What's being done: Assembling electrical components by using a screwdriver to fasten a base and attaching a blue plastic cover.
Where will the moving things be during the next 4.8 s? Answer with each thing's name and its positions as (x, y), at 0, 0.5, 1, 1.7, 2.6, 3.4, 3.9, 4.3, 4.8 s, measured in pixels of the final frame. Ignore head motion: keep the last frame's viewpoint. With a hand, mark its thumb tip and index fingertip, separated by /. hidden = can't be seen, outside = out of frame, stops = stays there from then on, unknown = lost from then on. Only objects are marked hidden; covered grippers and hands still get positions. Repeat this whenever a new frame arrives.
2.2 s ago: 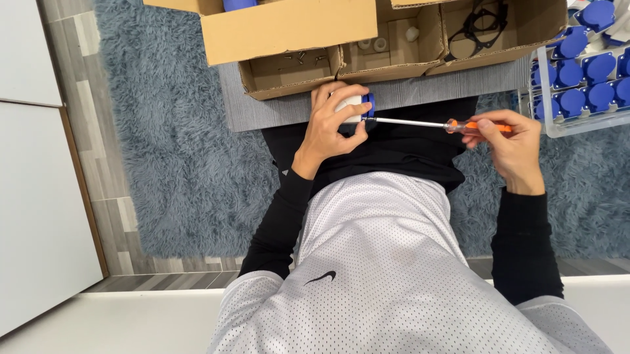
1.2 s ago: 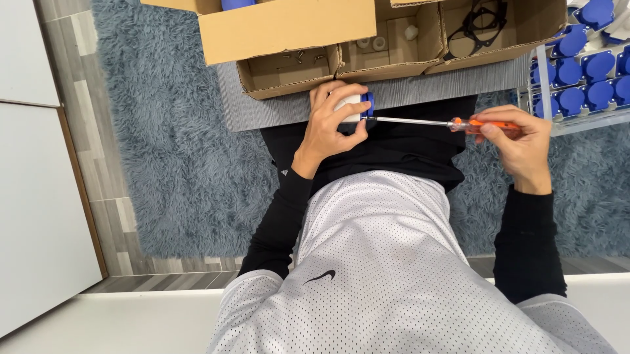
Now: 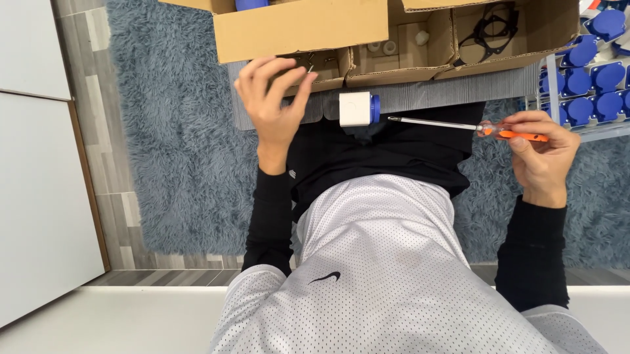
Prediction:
orange-handled screwdriver: (472, 128) (473, 125) (468, 123) (463, 124) (455, 126) (453, 126) stops
left hand: (313, 71)/(303, 72) (376, 123)/(359, 92) (380, 121)/(365, 96) (377, 126)/(374, 114) (376, 124)/(381, 113) (374, 122)/(380, 114) stops
right hand: (511, 139)/(515, 128) (508, 143)/(515, 125) (518, 125)/(516, 121) (510, 124)/(510, 119) (484, 135)/(493, 123) (478, 139)/(490, 118) (481, 138)/(490, 123) (478, 133)/(483, 122) (483, 125)/(480, 120)

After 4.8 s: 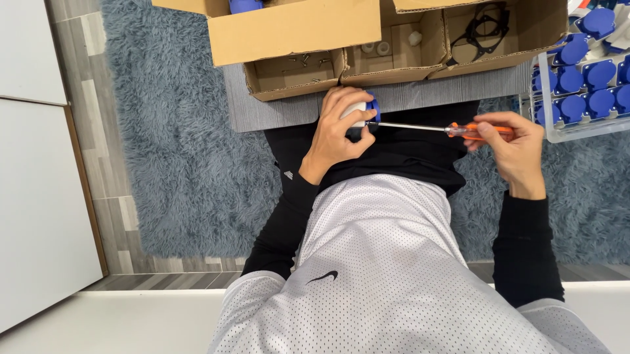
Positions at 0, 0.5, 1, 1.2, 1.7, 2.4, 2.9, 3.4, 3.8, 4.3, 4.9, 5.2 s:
orange-handled screwdriver: (446, 129) (446, 131) (450, 128) (454, 127) (465, 119) (448, 101) (444, 88) (462, 88) stops
white plastic socket base: (354, 114) (355, 114) (354, 114) (355, 113) (353, 111) (351, 110) (363, 108) (367, 107) (372, 104) (365, 102) stops
blue socket cover with flip lid: (373, 110) (372, 110) (372, 110) (372, 109) (371, 110) (370, 109) (371, 112) (364, 109) (364, 108) (380, 130) (354, 119) (352, 125)
black rubber gasket: hidden hidden hidden hidden hidden hidden hidden hidden hidden (386, 129) (475, 114) (480, 40)
left hand: (366, 124)/(372, 117) (367, 123)/(373, 116) (369, 122)/(373, 116) (374, 121)/(371, 114) (369, 112)/(371, 110) (369, 124)/(354, 106) (371, 130)/(382, 93) (377, 126)/(380, 100) (379, 129)/(377, 105) (392, 156)/(376, 130) (378, 136)/(346, 113) (366, 145)/(343, 111)
right hand: (478, 124)/(475, 119) (478, 125)/(472, 123) (477, 136)/(482, 128) (481, 138)/(489, 129) (490, 133)/(498, 123) (470, 108)/(480, 89) (463, 95)/(471, 85) (429, 112)/(433, 110) (379, 124)/(383, 110) (396, 114)/(391, 104) (455, 90)/(448, 89) (529, 39)/(553, 4)

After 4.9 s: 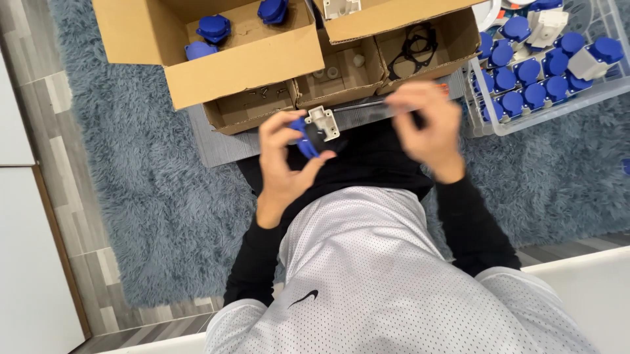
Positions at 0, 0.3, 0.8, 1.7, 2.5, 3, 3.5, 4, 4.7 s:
orange-handled screwdriver: (382, 101) (382, 101) (388, 102) (372, 139) (371, 147) (362, 156) (362, 150) (366, 147) (353, 170)
blue socket cover with flip lid: (308, 139) (306, 144) (293, 146) (299, 144) (307, 150) (304, 154) (294, 145) (302, 146) (304, 155)
black rubber gasket: (417, 119) (408, 55) (408, 55) hidden hidden hidden hidden hidden hidden
left hand: (333, 150)/(299, 135) (323, 161)/(296, 132) (276, 155)/(293, 124) (278, 141)/(302, 126) (297, 138)/(315, 138) (299, 145)/(315, 137) (278, 139)/(298, 129) (288, 135)/(307, 130) (296, 146)/(312, 139)
right hand: (394, 100)/(387, 101) (448, 50)/(458, 21) (375, 112)/(371, 108) (379, 138)/(371, 136) (367, 141)/(351, 148) (359, 153)/(344, 153) (353, 149)/(349, 146) (353, 144)/(347, 142) (345, 166)/(334, 164)

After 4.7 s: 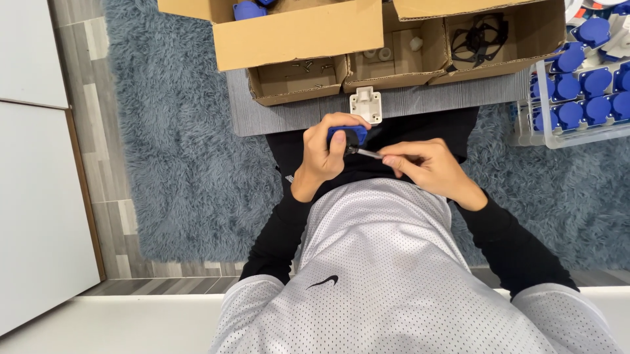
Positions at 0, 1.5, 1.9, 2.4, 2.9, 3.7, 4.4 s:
orange-handled screwdriver: (404, 162) (417, 150) (438, 145) (438, 144) (425, 148) (388, 170) (388, 163)
blue socket cover with flip lid: (348, 139) (343, 132) (352, 128) (353, 126) (351, 132) (322, 114) (335, 121)
left hand: (342, 128)/(358, 123) (332, 116)/(353, 115) (336, 106)/(360, 114) (337, 105)/(358, 112) (336, 116)/(359, 117) (305, 121)/(310, 91) (327, 132)/(329, 92)
right hand: (386, 156)/(374, 153) (389, 148)/(393, 146) (396, 142)/(401, 135) (397, 140)/(400, 136) (390, 148)/(394, 145) (365, 175)/(366, 173) (381, 165)/(379, 161)

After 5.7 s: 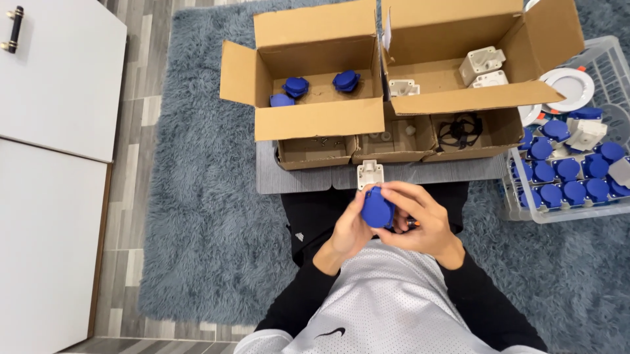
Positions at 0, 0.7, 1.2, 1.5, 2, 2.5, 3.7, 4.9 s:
blue socket cover with flip lid: (378, 207) (379, 201) (384, 201) (388, 198) (379, 199) stops
left hand: (362, 192)/(393, 186) (356, 182)/(382, 178) (367, 183)/(397, 191) (375, 177)/(400, 189) (359, 181)/(392, 184) (365, 198)/(389, 173) (374, 206)/(373, 170) (374, 212)/(371, 171)
right hand: (376, 226)/(386, 195) (366, 219)/(378, 184) (416, 171)/(404, 181) (421, 161)/(406, 177) (402, 190)/(392, 175) (366, 215)/(386, 178) (399, 201)/(397, 185) (394, 208)/(399, 193)

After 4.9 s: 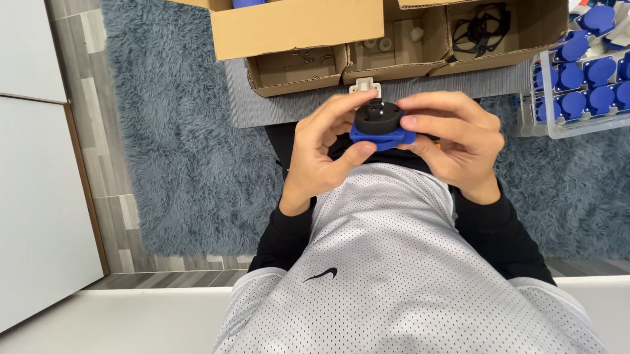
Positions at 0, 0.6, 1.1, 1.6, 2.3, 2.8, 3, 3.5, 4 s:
white plastic socket base: (365, 88) (365, 88) (365, 88) (365, 88) (365, 88) (365, 88) (365, 98) (371, 117) (378, 145)
blue socket cover with flip lid: (381, 126) (378, 115) (384, 113) (381, 117) outside hidden hidden hidden hidden
left hand: (375, 146)/(370, 91) (376, 137)/(359, 80) (393, 153)/(373, 88) (391, 142)/(371, 89) outside (378, 114)/(355, 81) (387, 115)/(348, 83) (385, 142)/(355, 102) (388, 170)/(376, 125)
right hand: (399, 138)/(406, 118) (401, 129)/(407, 96) (414, 123)/(416, 96) (411, 119)/(415, 89) (408, 107)/(407, 90) (414, 107)/(413, 92) (410, 107)/(409, 96) (407, 116)/(406, 92) (389, 174)/(404, 115)

